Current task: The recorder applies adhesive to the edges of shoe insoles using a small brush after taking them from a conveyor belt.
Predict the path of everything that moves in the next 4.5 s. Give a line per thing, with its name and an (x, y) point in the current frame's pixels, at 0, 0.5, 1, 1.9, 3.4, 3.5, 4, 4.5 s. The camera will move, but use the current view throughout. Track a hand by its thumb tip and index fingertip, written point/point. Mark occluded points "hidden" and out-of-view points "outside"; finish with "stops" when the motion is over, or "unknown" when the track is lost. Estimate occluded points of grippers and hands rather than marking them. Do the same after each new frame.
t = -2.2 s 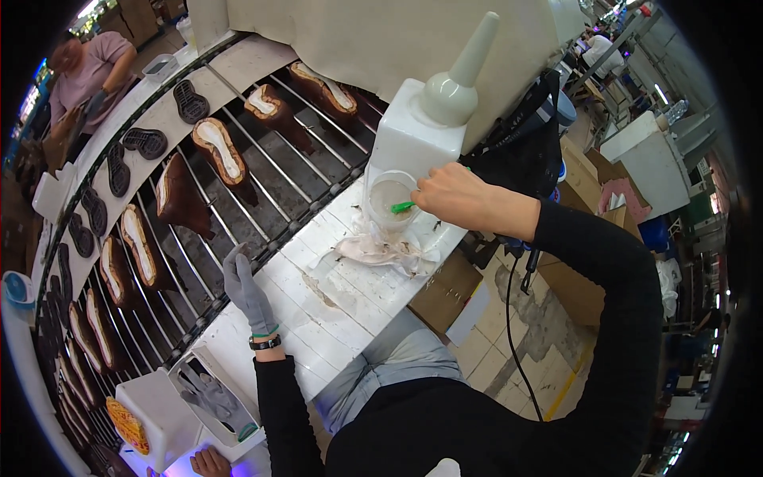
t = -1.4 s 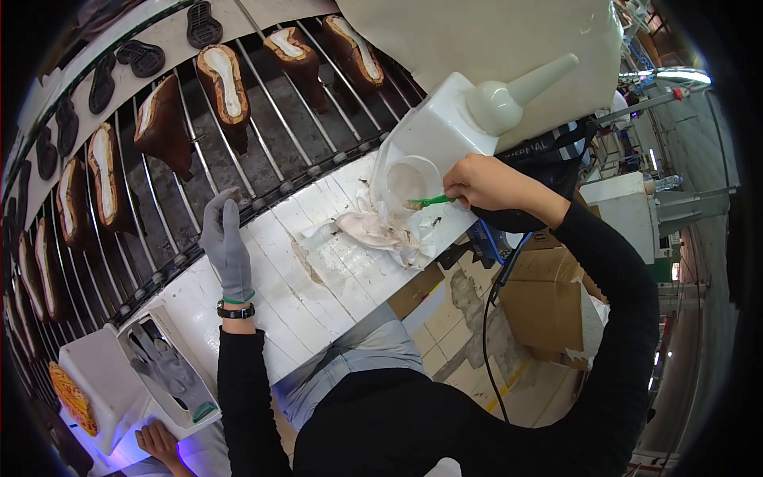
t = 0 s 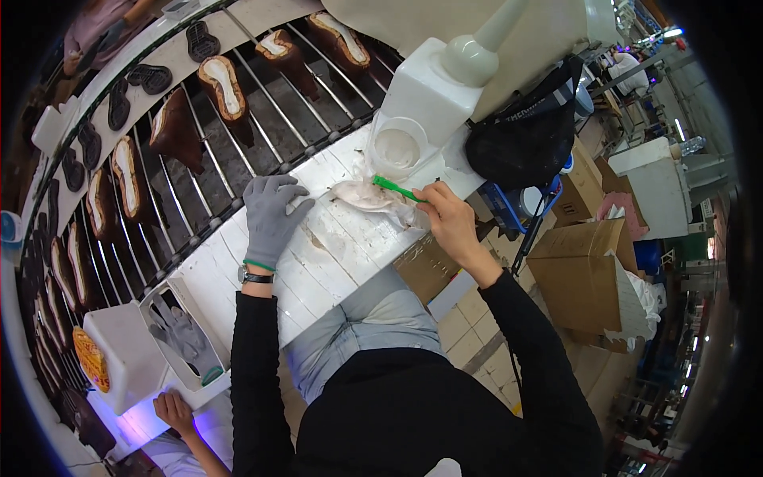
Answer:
green toothbrush: (401, 191) (410, 217) (416, 229) (435, 221) (441, 211) (436, 206) (419, 195) (448, 193)
left hand: (308, 201)/(301, 193) (304, 197)/(297, 194) (302, 192)/(294, 191) (304, 192)/(296, 190) (292, 189)/(289, 184) (291, 189)/(289, 183) (293, 196)/(292, 189) (285, 189)/(283, 184)
right hand: (425, 206)/(420, 195) (440, 240)/(427, 222) (444, 255)/(435, 237) (445, 235)/(440, 229) (468, 212)/(467, 205) (463, 203)/(460, 199) (436, 222)/(436, 217) (460, 210)/(460, 203)

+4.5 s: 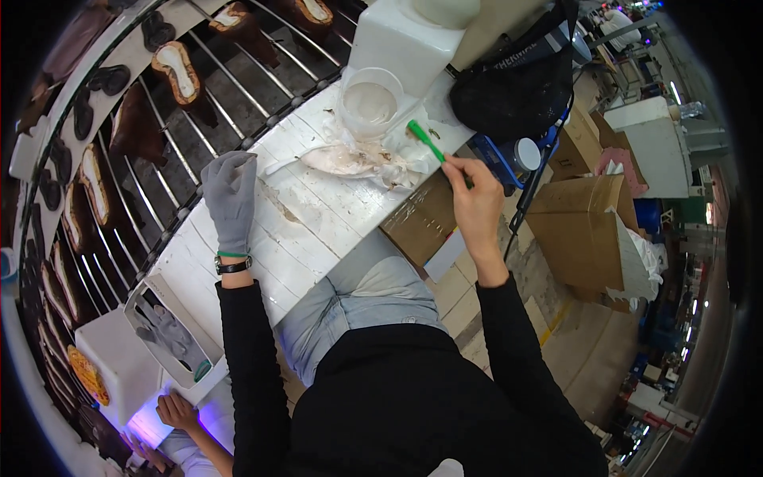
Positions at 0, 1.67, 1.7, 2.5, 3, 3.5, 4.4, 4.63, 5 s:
green toothbrush: (434, 149) (353, 157) (351, 160) (391, 133) (346, 199) (343, 191) (349, 189) (353, 192) (418, 154)
left hand: (253, 164)/(250, 159) (312, 166)/(304, 162) (312, 167)/(304, 164) (299, 181)/(304, 178) (287, 191)/(301, 189) (297, 181)/(302, 179) (300, 168)/(307, 170) (299, 169)/(306, 169) (292, 157)/(291, 160)
right hand: (449, 167)/(449, 159) (365, 168)/(368, 158) (362, 173)/(365, 161) (404, 159)/(400, 149) (366, 209)/(356, 204) (360, 204)/(351, 196) (367, 197)/(349, 196) (371, 198)/(349, 197) (432, 171)/(411, 163)

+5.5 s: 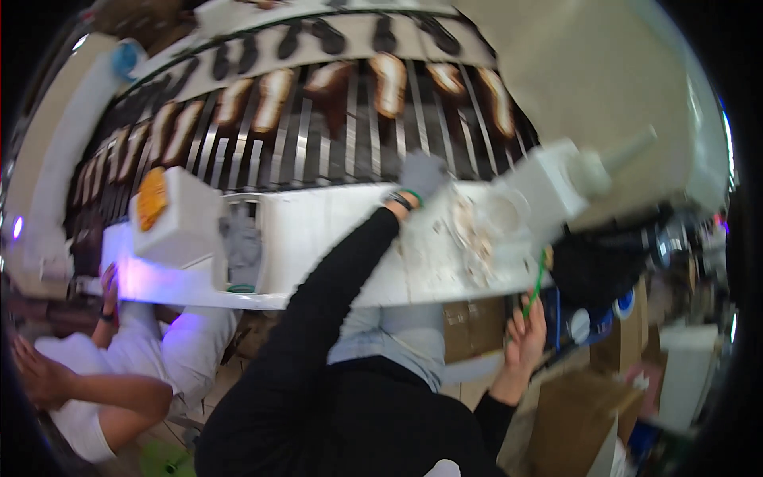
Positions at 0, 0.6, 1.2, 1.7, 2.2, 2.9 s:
green toothbrush: (536, 289) (534, 281) (403, 257) (393, 244) (471, 211) (453, 234)
brown boot with white insole: (273, 103) (273, 103) (274, 94) (228, 113) (282, 65) (381, 213)
left hand: (448, 177)/(441, 172) (404, 138)/(394, 135) (286, 108)/(261, 96) (269, 122)/(248, 119) (350, 164)/(323, 126) (333, 215)/(322, 186)
right hand: (535, 303)/(529, 289) (519, 289)/(515, 276) (392, 273)/(391, 283) (385, 257)/(379, 258) (449, 220)/(438, 210) (420, 252)/(423, 220)

